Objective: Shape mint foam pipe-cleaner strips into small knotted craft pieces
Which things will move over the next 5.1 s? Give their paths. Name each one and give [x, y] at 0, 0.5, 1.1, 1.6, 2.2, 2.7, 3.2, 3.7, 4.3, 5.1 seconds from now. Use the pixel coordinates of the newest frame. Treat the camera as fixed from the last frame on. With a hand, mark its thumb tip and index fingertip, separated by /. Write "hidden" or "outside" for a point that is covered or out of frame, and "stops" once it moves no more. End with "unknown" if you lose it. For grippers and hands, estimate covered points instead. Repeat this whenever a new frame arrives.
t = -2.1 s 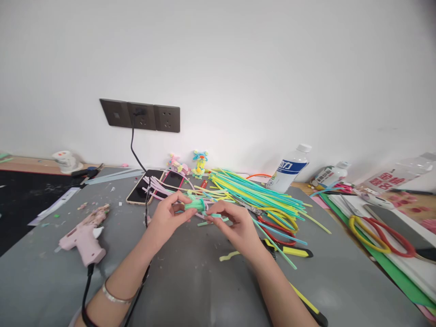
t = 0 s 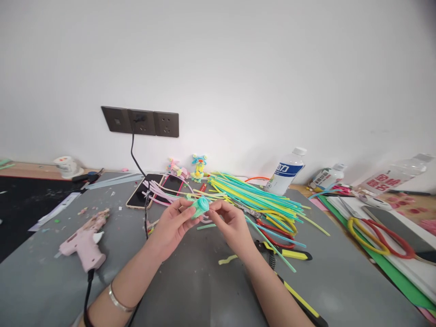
mint coiled pipe-cleaner craft piece: [201, 207] [200, 209] [197, 207] [201, 209] [199, 213] [201, 209] [198, 213] [198, 213] [199, 208] [200, 219]
left hand: [198, 207]/[191, 208] [201, 207]/[193, 212] [195, 204]/[196, 198] [199, 207]/[202, 198] [201, 212]/[201, 199] [203, 215]/[203, 206] [202, 212]/[205, 201] [202, 213]/[206, 202] [201, 215]/[202, 204] [203, 216]/[199, 211]

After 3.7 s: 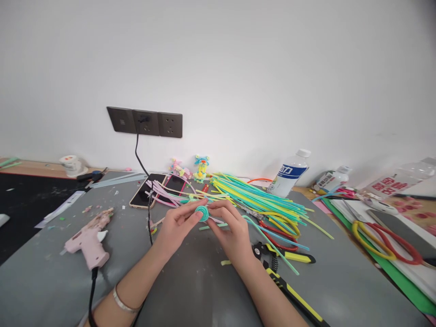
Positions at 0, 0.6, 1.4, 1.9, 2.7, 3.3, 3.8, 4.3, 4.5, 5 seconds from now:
mint coiled pipe-cleaner craft piece: [202, 213] [203, 208] [203, 219] [205, 221] [201, 213] [202, 212] [204, 216] [207, 220] stops
pink hot glue gun: [89, 238] [89, 238] [89, 238] [89, 238] [73, 245] [146, 187] [253, 235] [250, 236] stops
left hand: [206, 213]/[209, 202] [204, 215]/[205, 204] [206, 217]/[202, 211] [208, 221]/[208, 215] [204, 215]/[203, 207] [201, 208]/[203, 209] [205, 217]/[204, 210] [208, 222]/[206, 212] stops
right hand: [209, 216]/[206, 218] [206, 215]/[207, 211] [211, 215]/[210, 219] [212, 212]/[210, 217] [85, 281]/[85, 275] [138, 213]/[135, 202] [251, 244]/[242, 256] [246, 246]/[233, 250] stops

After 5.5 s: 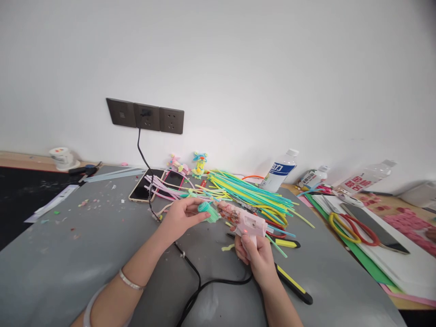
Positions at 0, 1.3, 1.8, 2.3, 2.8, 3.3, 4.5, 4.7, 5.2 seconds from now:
mint coiled pipe-cleaner craft piece: [208, 213] [207, 211] [205, 212] [205, 213] [208, 216] [210, 224] [215, 227] stops
pink hot glue gun: [248, 226] [260, 211] [62, 221] [69, 245] [76, 247] stops
yellow and black cutting pliers: [278, 253] [278, 253] [278, 253] [278, 253] [265, 247] [263, 248] [254, 243] [250, 245] [249, 245]
left hand: [210, 214]/[206, 205] [210, 215]/[207, 206] [208, 215]/[204, 207] [207, 215]/[204, 206] [210, 220]/[206, 209] [212, 231]/[211, 220] [214, 234]/[212, 221] stops
right hand: [240, 233]/[238, 248] [253, 219]/[247, 236] [73, 257]/[94, 200] [72, 287]/[87, 230] [258, 256]/[254, 247] [270, 265]/[268, 263] [254, 264]/[248, 264] [252, 265]/[245, 263] [251, 266]/[245, 263]

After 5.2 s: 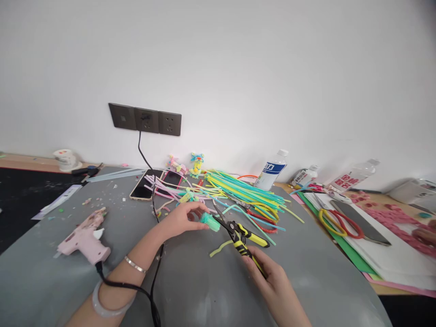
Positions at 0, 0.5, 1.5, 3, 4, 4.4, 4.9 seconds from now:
mint coiled pipe-cleaner craft piece: [211, 222] [211, 222] [211, 226] [207, 234] stops
left hand: [209, 228]/[209, 216] [209, 227]/[209, 216] [211, 231]/[210, 220] [207, 241]/[205, 230] [205, 242]/[206, 232] [205, 241]/[206, 231] [201, 205]/[198, 215]
right hand: [242, 255]/[237, 254] [243, 257]/[238, 254] [247, 259]/[241, 254] [244, 266]/[239, 259] [244, 263]/[239, 256] stops

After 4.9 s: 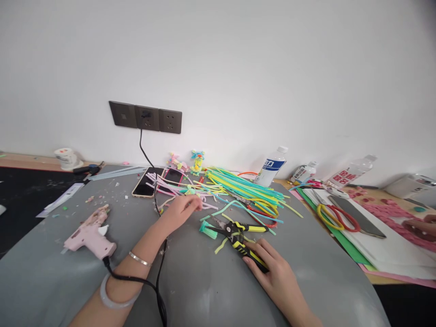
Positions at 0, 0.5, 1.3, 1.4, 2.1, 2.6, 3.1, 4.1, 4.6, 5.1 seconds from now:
yellow and black cutting pliers: [236, 235] [238, 235] [239, 224] stops
long pale mint pipe cleaner: hidden hidden hidden hidden hidden [242, 181] [249, 173] [221, 191] [220, 194] [212, 175]
left hand: [202, 201]/[200, 211] [151, 174]/[153, 181] [181, 180]/[177, 172] [183, 180]/[180, 174] [184, 181]/[182, 178] [184, 182]/[183, 178] [183, 182]/[183, 178] [194, 194]/[193, 194] [195, 195]/[197, 196] [188, 185]/[186, 186]
right hand: [247, 254]/[243, 246] [248, 252]/[243, 247] [241, 189]/[238, 187] [241, 188]/[239, 188] [242, 182]/[239, 188] [246, 184]/[245, 185] [254, 173]/[254, 177] [234, 191]/[228, 191] [232, 193]/[227, 194] [247, 175]/[244, 176]

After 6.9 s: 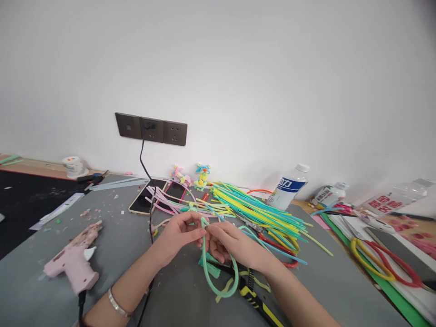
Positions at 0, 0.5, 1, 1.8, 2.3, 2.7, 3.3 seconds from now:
long pale mint pipe cleaner: [225, 294] [229, 290] [226, 286] [231, 290] [236, 214] [240, 224] [236, 198]
left hand: [209, 230]/[206, 223] [204, 223]/[200, 228] [203, 224]/[200, 224] [203, 222]/[202, 225] [194, 209]/[192, 211] [198, 213]/[194, 216] [192, 207]/[189, 207]
right hand: [205, 225]/[206, 253] [203, 231]/[209, 258] [204, 228]/[209, 254] [201, 233]/[205, 262] [235, 207]/[246, 225] [245, 202]/[243, 218] [244, 224]/[246, 226]

